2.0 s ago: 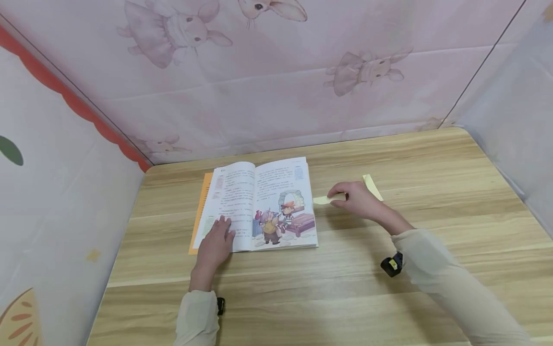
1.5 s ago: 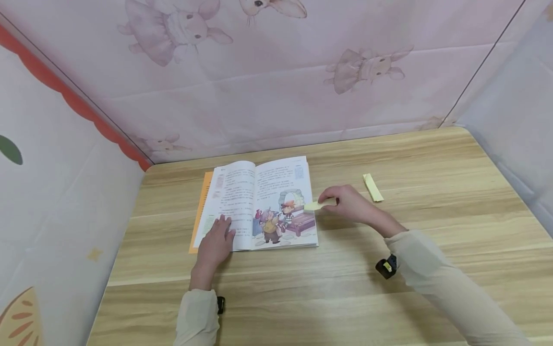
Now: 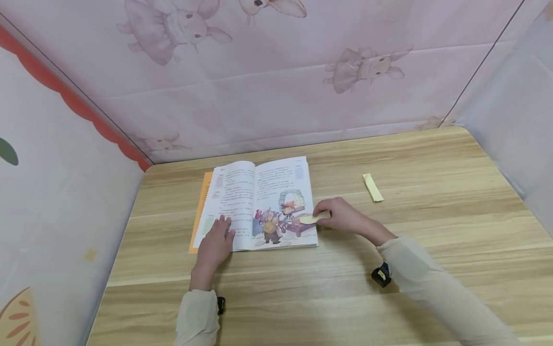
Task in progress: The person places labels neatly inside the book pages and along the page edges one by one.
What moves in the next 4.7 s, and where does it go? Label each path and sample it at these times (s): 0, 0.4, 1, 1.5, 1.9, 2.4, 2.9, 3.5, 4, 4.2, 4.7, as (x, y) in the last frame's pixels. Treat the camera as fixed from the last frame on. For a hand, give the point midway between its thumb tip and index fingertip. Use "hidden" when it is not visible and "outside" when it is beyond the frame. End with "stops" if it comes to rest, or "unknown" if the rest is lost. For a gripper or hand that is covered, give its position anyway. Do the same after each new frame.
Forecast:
pale yellow sticky label: (314, 218) (315, 219) (315, 219) (311, 220) (308, 220) (305, 220) (303, 221) (307, 220) (311, 220) (312, 220) (306, 218)
right hand: (312, 220) (312, 222) (311, 222) (310, 221) (308, 222) (306, 224) (308, 226) (303, 227) (307, 234) (309, 234) (306, 228)

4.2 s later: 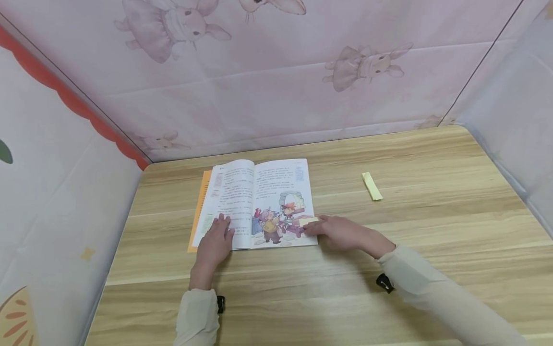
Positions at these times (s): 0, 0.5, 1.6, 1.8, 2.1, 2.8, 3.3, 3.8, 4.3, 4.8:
right hand: (309, 234) (306, 227) (308, 226) (305, 227) (305, 228) (307, 234) (315, 235) (314, 230) (321, 223) (327, 216)

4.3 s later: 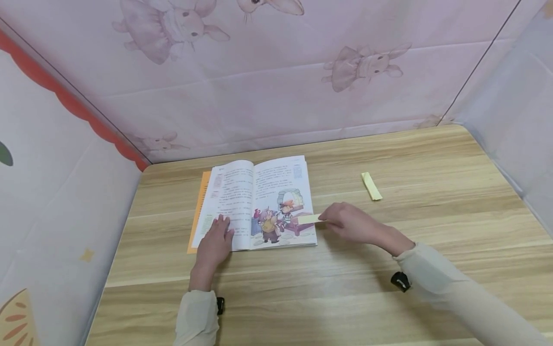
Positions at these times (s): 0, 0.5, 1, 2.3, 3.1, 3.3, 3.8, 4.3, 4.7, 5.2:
right hand: (320, 223) (326, 217) (338, 208) (373, 190) stops

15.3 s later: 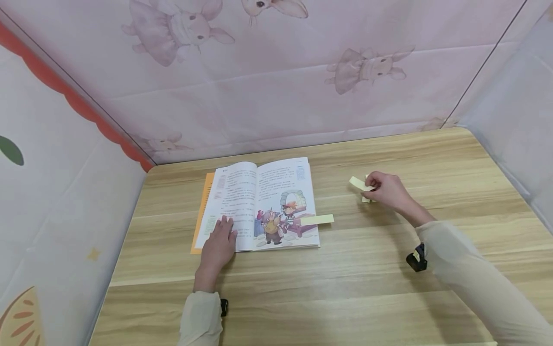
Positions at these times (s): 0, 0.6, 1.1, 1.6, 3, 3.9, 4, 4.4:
pale yellow sticky label: (360, 185) (349, 189) (335, 188) (330, 189) (316, 194) stops
right hand: (361, 191) (349, 190) (333, 189) (329, 190) (313, 194) stops

